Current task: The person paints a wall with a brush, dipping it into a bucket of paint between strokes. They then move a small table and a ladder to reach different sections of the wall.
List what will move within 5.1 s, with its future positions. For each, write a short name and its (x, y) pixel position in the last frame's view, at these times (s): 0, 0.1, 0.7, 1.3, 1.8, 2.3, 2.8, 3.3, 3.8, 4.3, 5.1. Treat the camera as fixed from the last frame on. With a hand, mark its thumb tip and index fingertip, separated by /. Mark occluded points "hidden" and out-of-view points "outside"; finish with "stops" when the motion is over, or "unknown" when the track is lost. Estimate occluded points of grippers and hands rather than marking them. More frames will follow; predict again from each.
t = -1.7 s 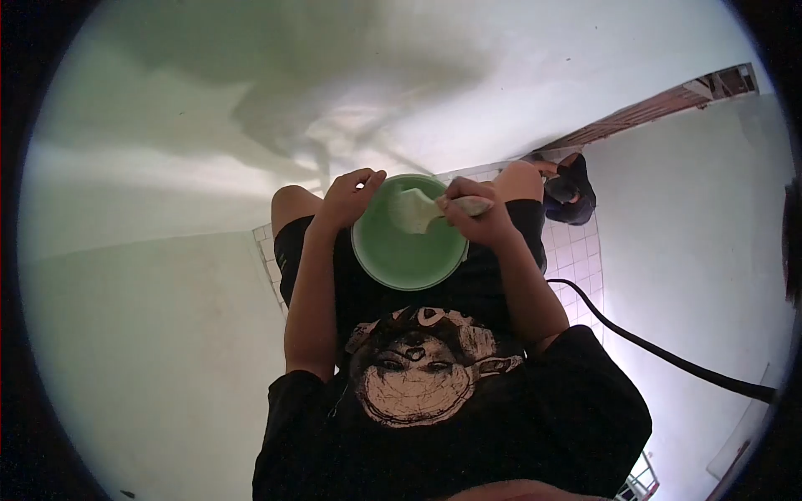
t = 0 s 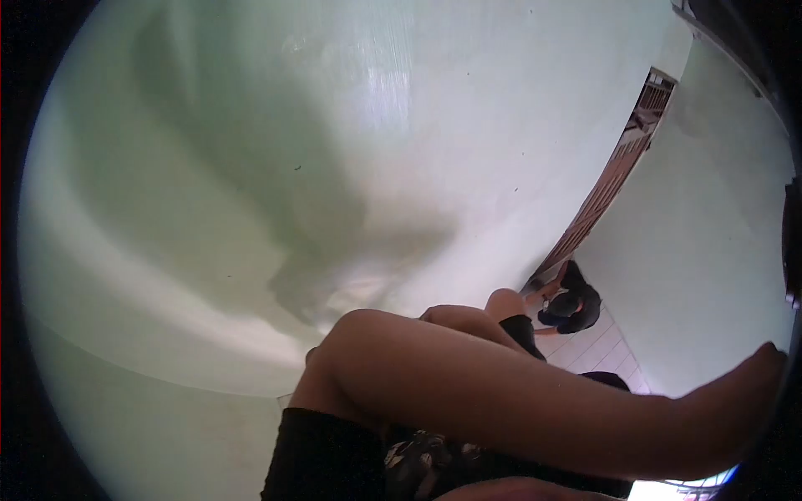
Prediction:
green paint bucket: hidden hidden hidden (388, 369) (388, 369) (407, 374) (399, 123) (394, 77) (362, 141) (281, 148) (331, 234)
paintbrush: hidden hidden hidden (430, 342) (445, 345) (443, 348) (502, 111) hidden outside outside outside

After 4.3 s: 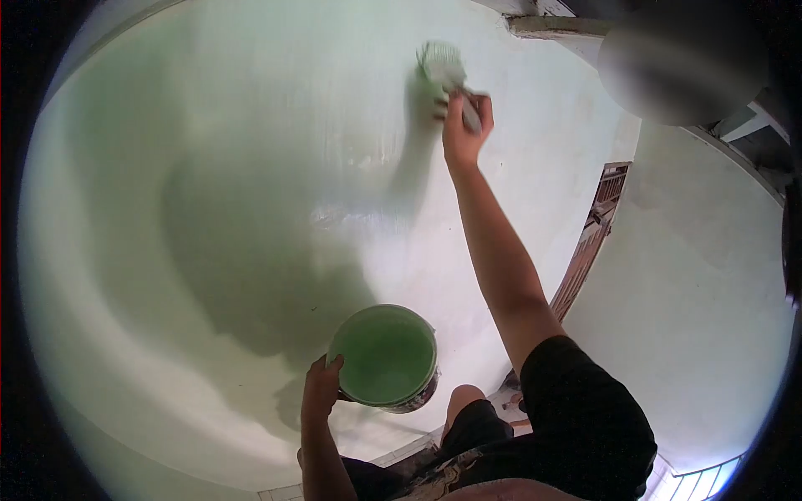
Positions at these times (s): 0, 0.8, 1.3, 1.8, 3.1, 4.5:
green paint bucket: (383, 357) (384, 383) (408, 382) (400, 371) (402, 365) (417, 385)
paintbrush: (452, 83) (466, 169) (455, 191) (445, 212) (430, 233) (498, 105)
left hand: (340, 356)/(342, 356) (346, 384)/(348, 385) (360, 392)/(362, 394) (356, 392)/(355, 392) (364, 403)/(360, 396) (365, 411)/(360, 406)
right hand: (454, 95)/(459, 98) (482, 157)/(483, 165) (468, 57)/(467, 62) (455, 213)/(457, 217) (434, 237)/(437, 237) (480, 81)/(479, 85)

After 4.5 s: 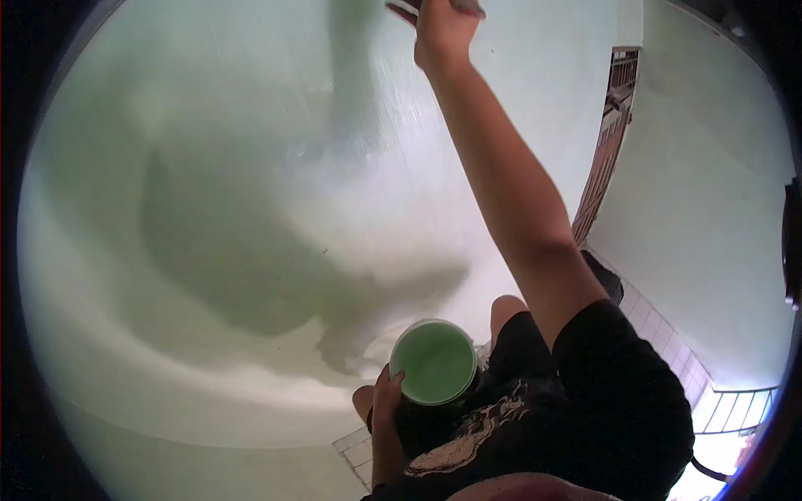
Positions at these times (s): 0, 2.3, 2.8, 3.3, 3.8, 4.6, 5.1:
paintbrush: (461, 4) (458, 135) outside (468, 223) (444, 219) (479, 311) (480, 310)
right hand: outside (468, 127)/(469, 124) outside (471, 219)/(472, 223) (452, 223)/(453, 223) (485, 305)/(485, 306) (487, 306)/(488, 304)

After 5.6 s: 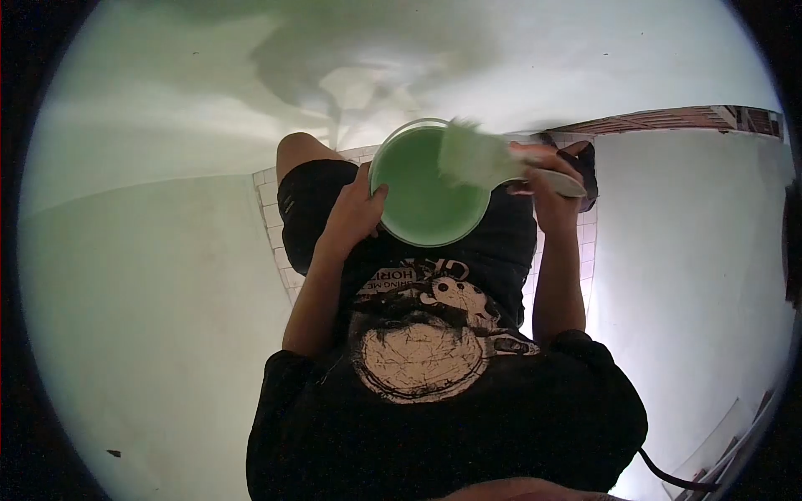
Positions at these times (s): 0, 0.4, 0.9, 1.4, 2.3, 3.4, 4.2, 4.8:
green paint bucket: (429, 185) (436, 190) (438, 194) (431, 190) (429, 190) (425, 190) (419, 201) (419, 196)
paintbrush: (504, 164) (444, 188) (417, 193) (457, 183) (414, 184) (400, 201) (473, 216) (484, 215)
left hand: (383, 183)/(375, 168) (393, 187)/(383, 166) (392, 190)/(384, 169) (387, 187)/(379, 176) (384, 189)/(376, 175) (382, 191)/(373, 179) (380, 186)/(361, 179) (386, 180)/(384, 170)
right hand: (530, 171)/(528, 166) (449, 195)/(447, 180) (424, 202)/(417, 192) (468, 186)/(462, 174) (421, 187)/(414, 181) (407, 199)/(407, 194) (496, 212)/(499, 210) (512, 198)/(502, 201)

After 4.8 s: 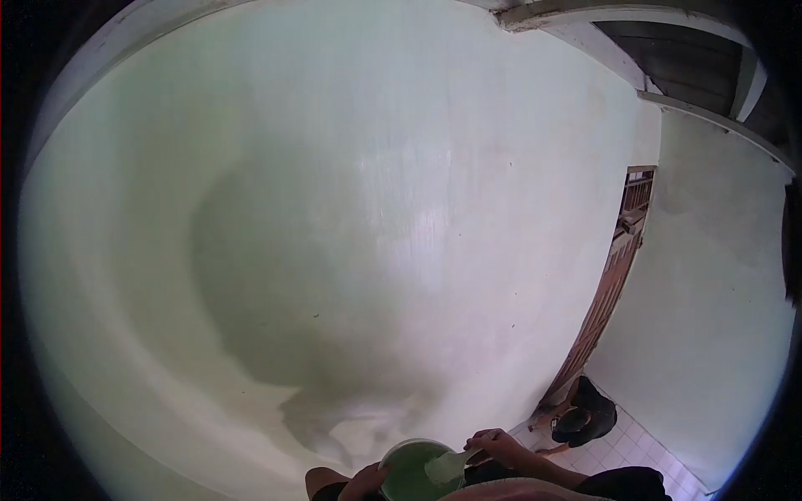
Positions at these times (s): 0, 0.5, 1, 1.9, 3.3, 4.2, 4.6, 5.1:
green paint bucket: (420, 472) (422, 476) (425, 463) (410, 374) (405, 397) (401, 420) (409, 410) (409, 418)
paintbrush: (460, 460) (460, 466) (468, 457) (476, 300) (512, 18) (515, 130) (512, 182) (501, 198)
left hand: (391, 465)/(390, 464) (392, 468)/(396, 468) (396, 456)/(397, 457) (361, 359)/(365, 368) (361, 389)/(362, 395) (360, 410)/(359, 414) (371, 400)/(369, 403) (368, 407)/(370, 411)
right hand: (471, 441)/(468, 447) (477, 445)/(473, 450) (482, 444)/(479, 447) (500, 302)/(503, 305) (504, 8)/(505, 12) (505, 5)/(504, 9) (515, 175)/(517, 182) (505, 74)/(503, 79)

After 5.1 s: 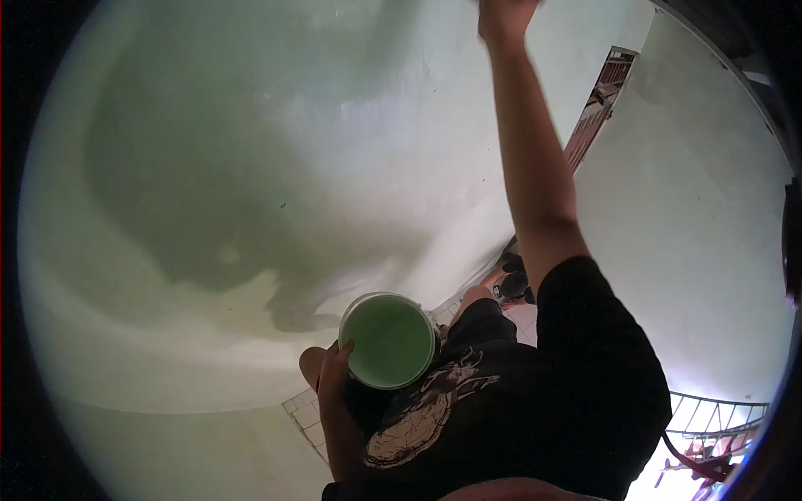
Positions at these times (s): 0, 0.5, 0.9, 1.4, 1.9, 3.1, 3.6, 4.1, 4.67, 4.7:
paintbrush: (465, 107) (451, 120) (444, 115) (433, 89) (452, 183) outside outside outside (452, 154) (452, 140)
right hand: outside (455, 123)/(458, 128) (452, 121)/(453, 119) (443, 80)/(444, 85) (456, 177)/(457, 177) outside outside outside (461, 146)/(462, 147) (460, 141)/(461, 142)

